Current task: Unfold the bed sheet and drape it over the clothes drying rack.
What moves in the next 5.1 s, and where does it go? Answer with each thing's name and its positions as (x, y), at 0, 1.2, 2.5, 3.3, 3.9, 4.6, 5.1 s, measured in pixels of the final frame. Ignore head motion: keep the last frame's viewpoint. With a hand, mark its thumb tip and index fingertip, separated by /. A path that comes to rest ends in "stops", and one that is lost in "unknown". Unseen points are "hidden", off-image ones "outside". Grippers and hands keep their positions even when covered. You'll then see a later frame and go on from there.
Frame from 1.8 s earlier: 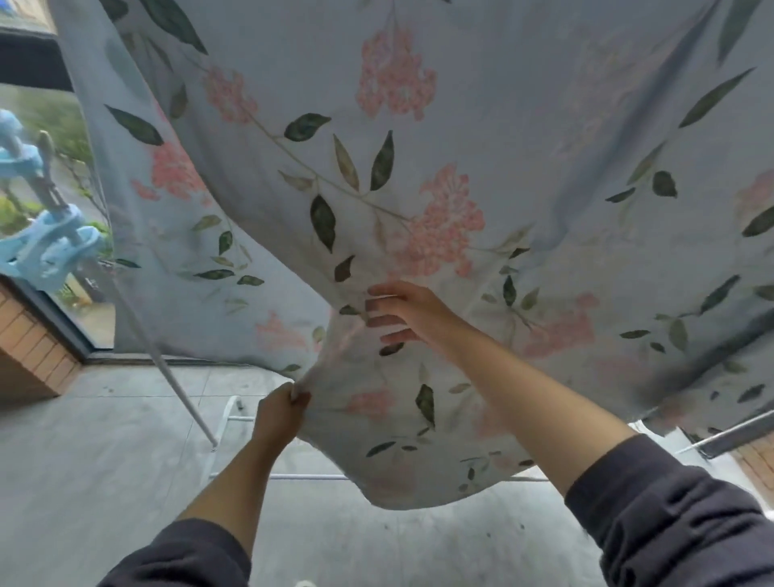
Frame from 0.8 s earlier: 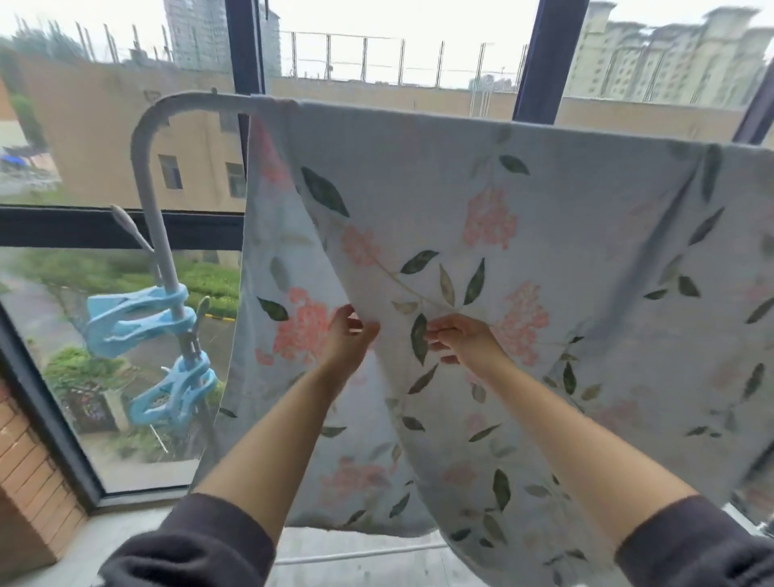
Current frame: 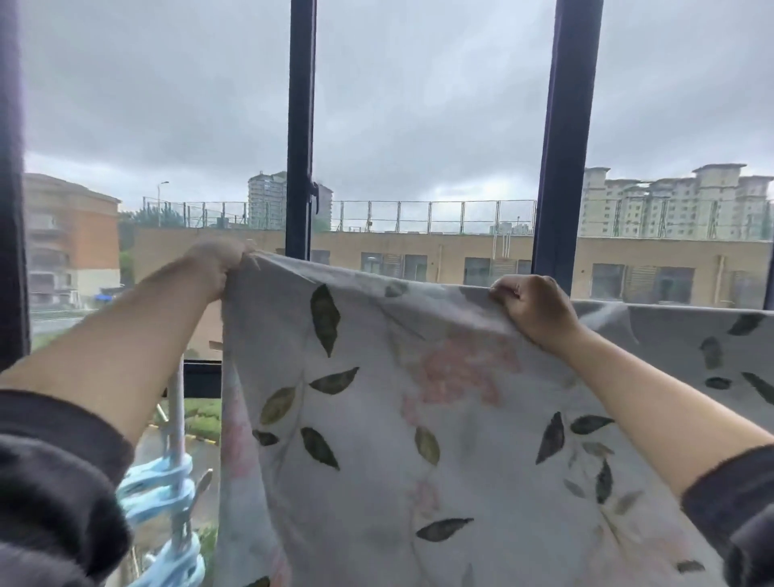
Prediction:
floral bed sheet: (484, 436) (482, 519) (439, 449) (448, 491) (447, 495) (451, 468) (483, 496)
left hand: (255, 250)/(263, 262) (280, 385)/(274, 398) (220, 290)/(213, 301) (299, 396)/(310, 394) (359, 420)/(374, 434) (309, 518)/(302, 538) (280, 478)/(286, 488)
right hand: (494, 290)/(488, 296) (459, 294)/(465, 283) (470, 391)/(495, 349) (444, 453)/(502, 404) (467, 441)/(470, 445) (450, 565)/(446, 585) outside

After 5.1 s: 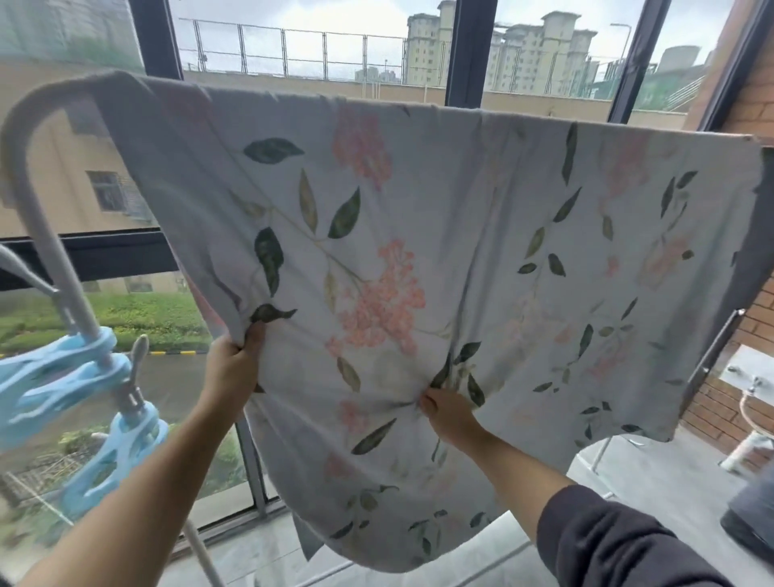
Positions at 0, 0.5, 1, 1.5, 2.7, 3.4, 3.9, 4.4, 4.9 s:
floral bed sheet: (447, 297) (422, 322) (353, 270) (355, 251) (514, 238) (579, 211) (635, 203) (691, 220) (714, 227)
left hand: (258, 322)/(265, 331) (83, 219)/(98, 254) outside outside (484, 137)/(466, 116) (660, 136)/(648, 140) (716, 146)/(711, 131) (725, 140)/(701, 142) (726, 144)/(708, 139)
right hand: (422, 396)/(424, 411) (402, 235)/(396, 228) (348, 105)/(366, 119) (375, 109)/(387, 115) (543, 138)/(538, 117) (689, 135)/(679, 136) (745, 140)/(731, 136) (751, 171)/(727, 182) outside

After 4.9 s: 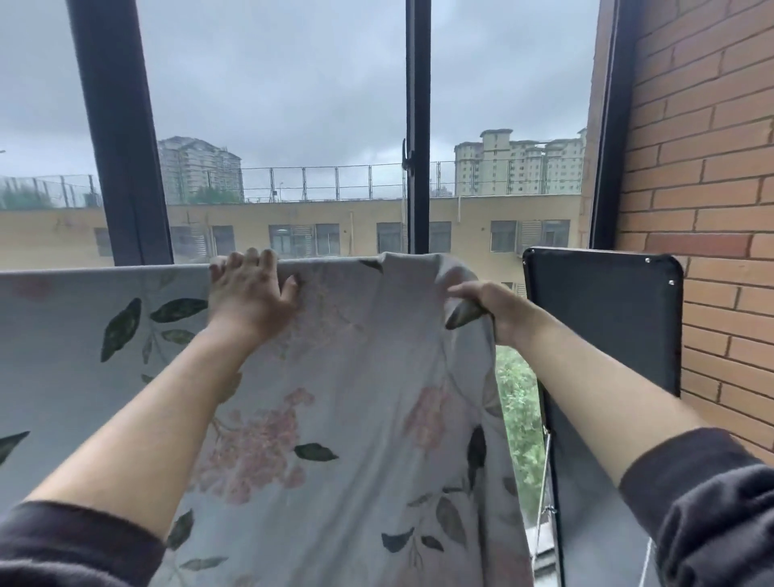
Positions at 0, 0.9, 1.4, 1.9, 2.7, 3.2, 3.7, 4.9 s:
floral bed sheet: (278, 424) outside outside outside outside outside outside outside
left hand: (293, 275)/(274, 267) outside outside outside outside (10, 303)/outside outside outside
right hand: (445, 295)/(438, 301) outside (47, 243)/(43, 258) (46, 265)/(46, 303) (21, 222)/(11, 223) (51, 264)/(81, 284) outside (158, 218)/(132, 224)

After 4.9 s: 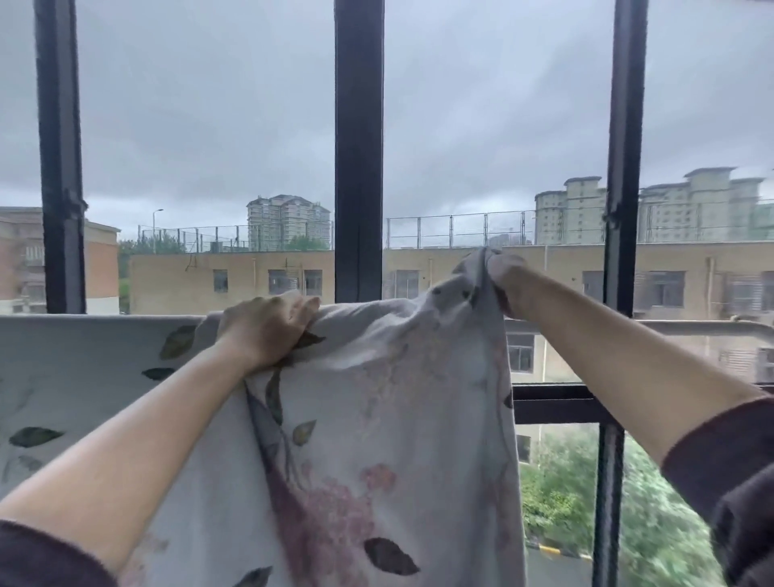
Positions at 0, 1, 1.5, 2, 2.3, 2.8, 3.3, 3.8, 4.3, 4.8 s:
floral bed sheet: (296, 448) (528, 439) (543, 446) (555, 441) (604, 436) (664, 438) (580, 432) (562, 435) (523, 444) (493, 460)
left hand: (320, 296)/(306, 305) (614, 284)/(622, 305) (560, 306)/(538, 334) (582, 306)/(575, 319) (654, 283)/(638, 293) (691, 307)/(656, 328) (528, 302)/(505, 325) (504, 310)/(477, 332) (366, 304)/(351, 330) (368, 307)/(352, 334)
right hand: (477, 273)/(466, 279) (703, 269)/(677, 270) (659, 308)/(671, 330) (767, 247)/(754, 263) outside outside (690, 279)/(715, 302) (644, 299)/(671, 340) (640, 299)/(662, 335) (517, 304)/(524, 327)

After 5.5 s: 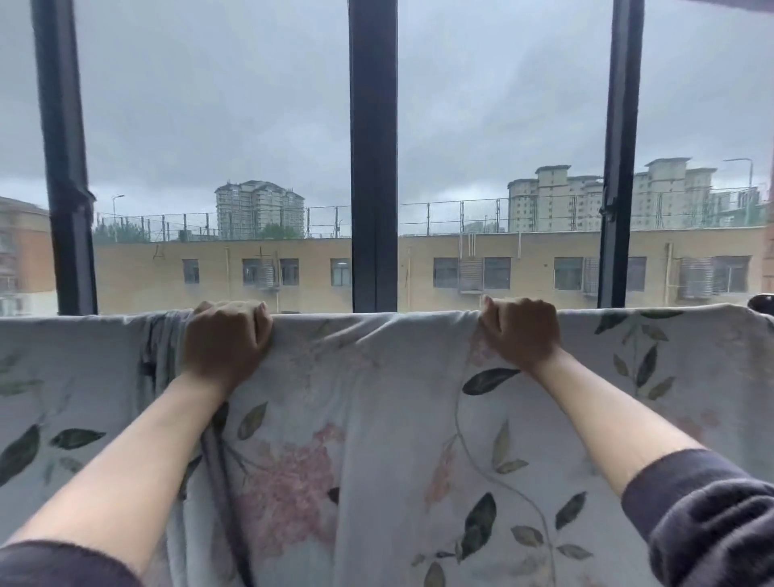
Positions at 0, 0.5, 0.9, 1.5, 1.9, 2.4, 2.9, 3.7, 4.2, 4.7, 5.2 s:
floral bed sheet: (381, 448) (347, 442) (289, 449) (132, 457) (127, 450) (157, 447) (139, 441) (50, 456) (31, 464) outside outside
left hand: (260, 305)/(251, 338) (270, 294)/(252, 318) (177, 292)/(183, 290) (58, 296)/(65, 330) (123, 303)/(119, 336) (143, 301)/(142, 323) (58, 299)/(53, 332) (12, 304)/(6, 336) (14, 309)/(43, 329) outside outside
right hand: (488, 297)/(505, 330) (393, 298)/(410, 322) (266, 309)/(292, 319) (217, 295)/(237, 333) (163, 297)/(201, 327) (193, 298)/(220, 327) (201, 299)/(221, 329) (126, 297)/(155, 333) (102, 303)/(129, 333) (9, 322)/(62, 328) outside

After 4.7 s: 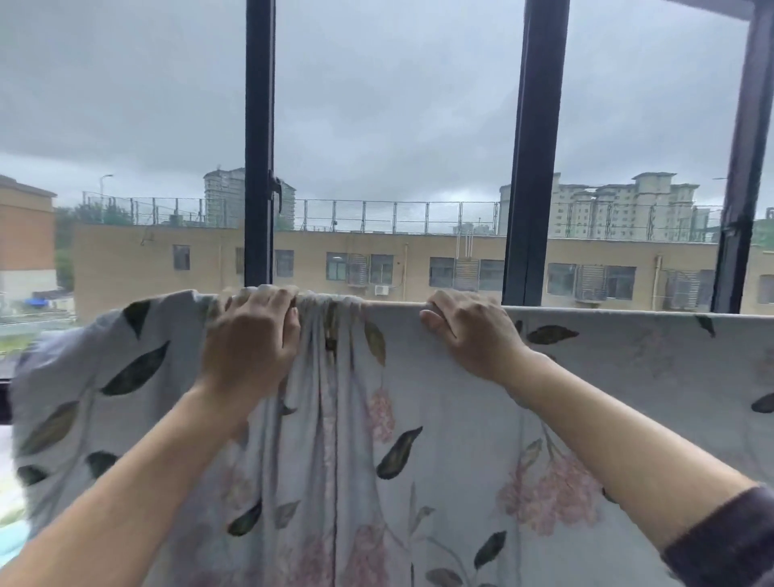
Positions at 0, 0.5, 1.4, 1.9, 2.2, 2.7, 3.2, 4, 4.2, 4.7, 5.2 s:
floral bed sheet: (423, 448) (319, 455) (261, 446) (217, 443) (121, 452) (98, 449) (202, 451) (291, 431) (296, 425) (269, 419) (273, 441)
left hand: (293, 310)/(292, 295) (81, 325)/(48, 366) outside unknown
right hand: (424, 307)/(434, 315) (232, 304)/(256, 307) (238, 289)/(271, 305) (230, 285)/(260, 304) (211, 283)/(231, 307) (196, 288)/(255, 317) (310, 283)/(350, 314) (370, 262)/(376, 284) (370, 261)/(372, 281) (457, 238)/(451, 261) (315, 276)/(308, 287)

